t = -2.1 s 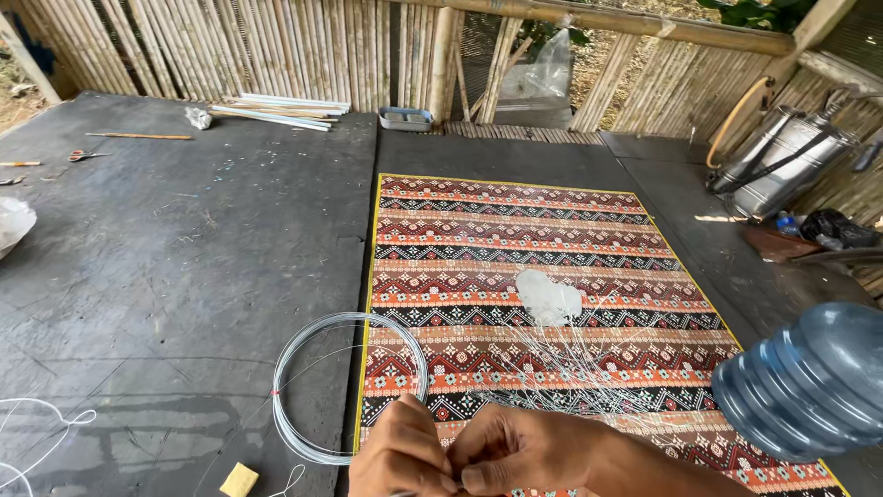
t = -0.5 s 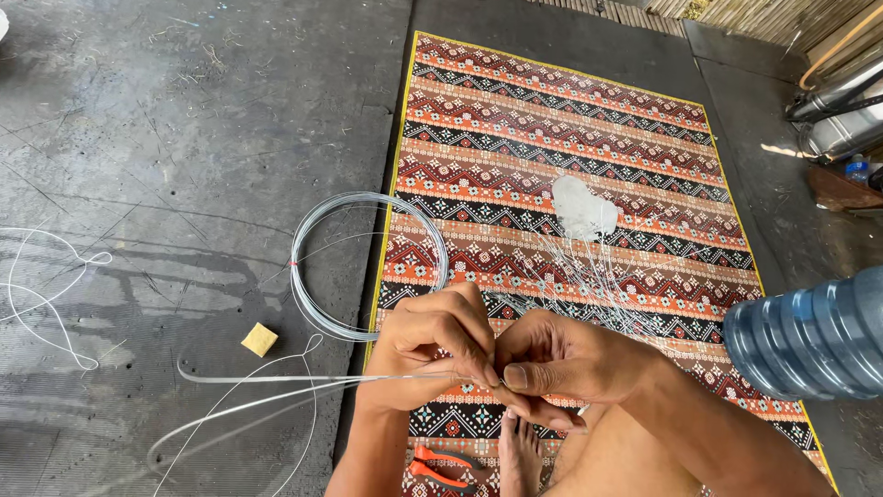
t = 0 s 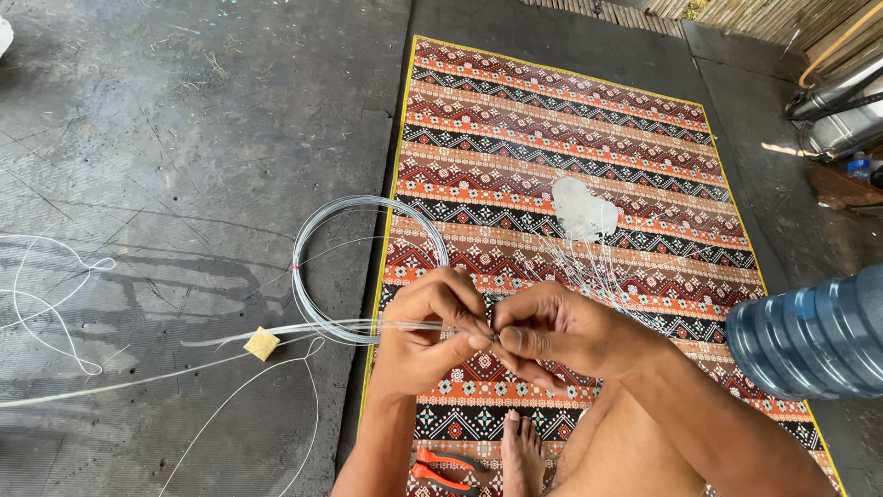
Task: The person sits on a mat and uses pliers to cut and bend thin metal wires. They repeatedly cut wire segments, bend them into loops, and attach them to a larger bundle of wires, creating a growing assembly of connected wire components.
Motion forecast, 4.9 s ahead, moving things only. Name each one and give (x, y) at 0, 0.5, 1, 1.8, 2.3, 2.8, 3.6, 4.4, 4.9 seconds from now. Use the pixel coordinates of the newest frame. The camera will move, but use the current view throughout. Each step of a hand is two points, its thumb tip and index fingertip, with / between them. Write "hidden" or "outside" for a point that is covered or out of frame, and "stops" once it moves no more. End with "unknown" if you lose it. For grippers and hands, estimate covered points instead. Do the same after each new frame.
bundle of long thin wires joined at one end: (324, 326) (331, 342) (337, 341) (346, 341) (353, 345) (348, 329) (357, 302) (364, 276) (355, 280)
left hand: (490, 340)/(470, 332) (485, 338)/(471, 331) (491, 343)/(474, 333) (493, 326)/(476, 325) (495, 325)/(476, 324) (493, 319)/(478, 315) (487, 299)/(482, 306) (458, 266)/(457, 276) (437, 259)/(437, 268)
right hand: (507, 341)/(514, 367) (507, 342)/(514, 370) (507, 342)/(512, 367) (511, 331)/(518, 361) (513, 331)/(521, 360) (509, 320)/(516, 350) (496, 308)/(493, 310) (494, 272)/(485, 285) (480, 271)/(469, 262)

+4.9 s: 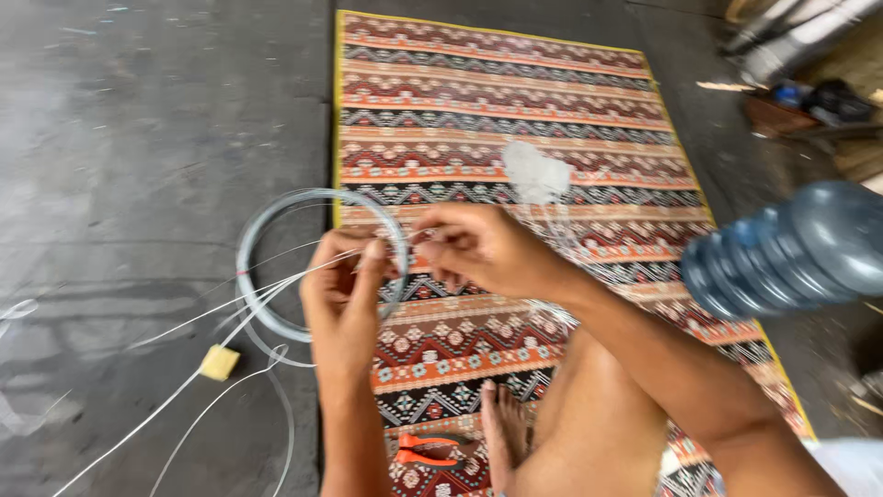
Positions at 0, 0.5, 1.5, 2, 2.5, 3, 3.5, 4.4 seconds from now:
bundle of long thin wires joined at one end: (287, 282) (230, 272) (220, 319) (226, 339) (288, 282) (295, 288) (286, 300) (286, 305)
orange-handled pliers: (417, 450) (417, 450) (375, 481) (406, 434) (395, 339) (391, 341) (385, 340) (383, 349)
left hand: (375, 245)/(377, 254) (257, 255)/(259, 259) (318, 288)/(313, 291) (299, 297)/(310, 301) (357, 323)/(346, 344) (366, 331)/(348, 354) (352, 322)/(357, 329) (359, 331)/(361, 336)
right hand: (422, 252)/(409, 243) (494, 273)/(485, 260) outside/(379, 478) (439, 484)/(414, 458) (467, 403)/(437, 391) (461, 400)/(438, 392) (454, 398)/(435, 391) (463, 412)/(435, 405)

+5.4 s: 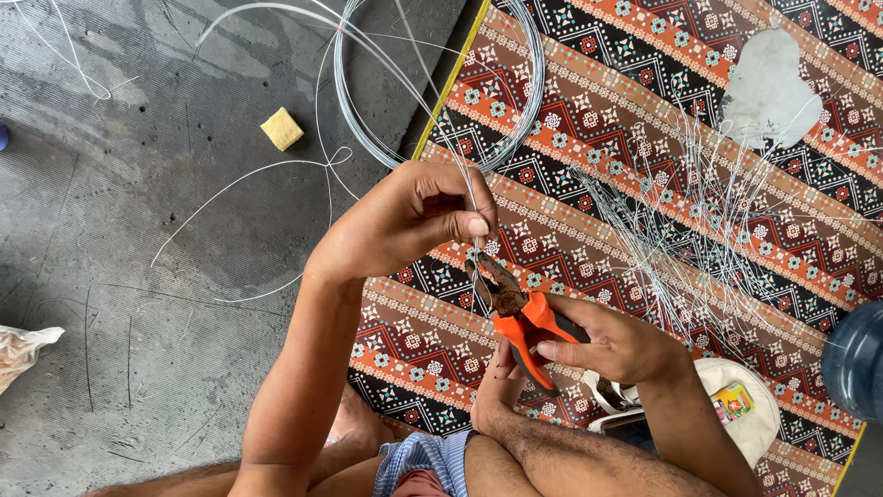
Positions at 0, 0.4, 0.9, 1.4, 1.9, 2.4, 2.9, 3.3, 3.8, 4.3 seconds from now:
bundle of long thin wires joined at one end: (430, 113) (409, 121) (419, 95) (427, 100) (408, 142) (412, 126) (417, 121) (405, 126) stops
orange-handled pliers: (519, 313) (518, 312) (512, 293) (517, 285) (522, 318) (521, 320) (519, 322) (518, 314) stops
left hand: (489, 230)/(485, 230) (484, 227)/(486, 228) (482, 200)/(486, 186) (496, 203)/(484, 202) (479, 236)/(476, 231) (478, 233)/(477, 228) (480, 228)/(478, 222) (476, 215)/(475, 211) stops
right hand: (542, 353)/(510, 317) (540, 354)/(507, 333) (531, 337)/(508, 302) (538, 332)/(509, 295) (545, 358)/(505, 330) (543, 361)/(506, 329) (543, 362)/(504, 334) (540, 356)/(503, 324) (536, 357)/(502, 321) (533, 359)/(498, 323)

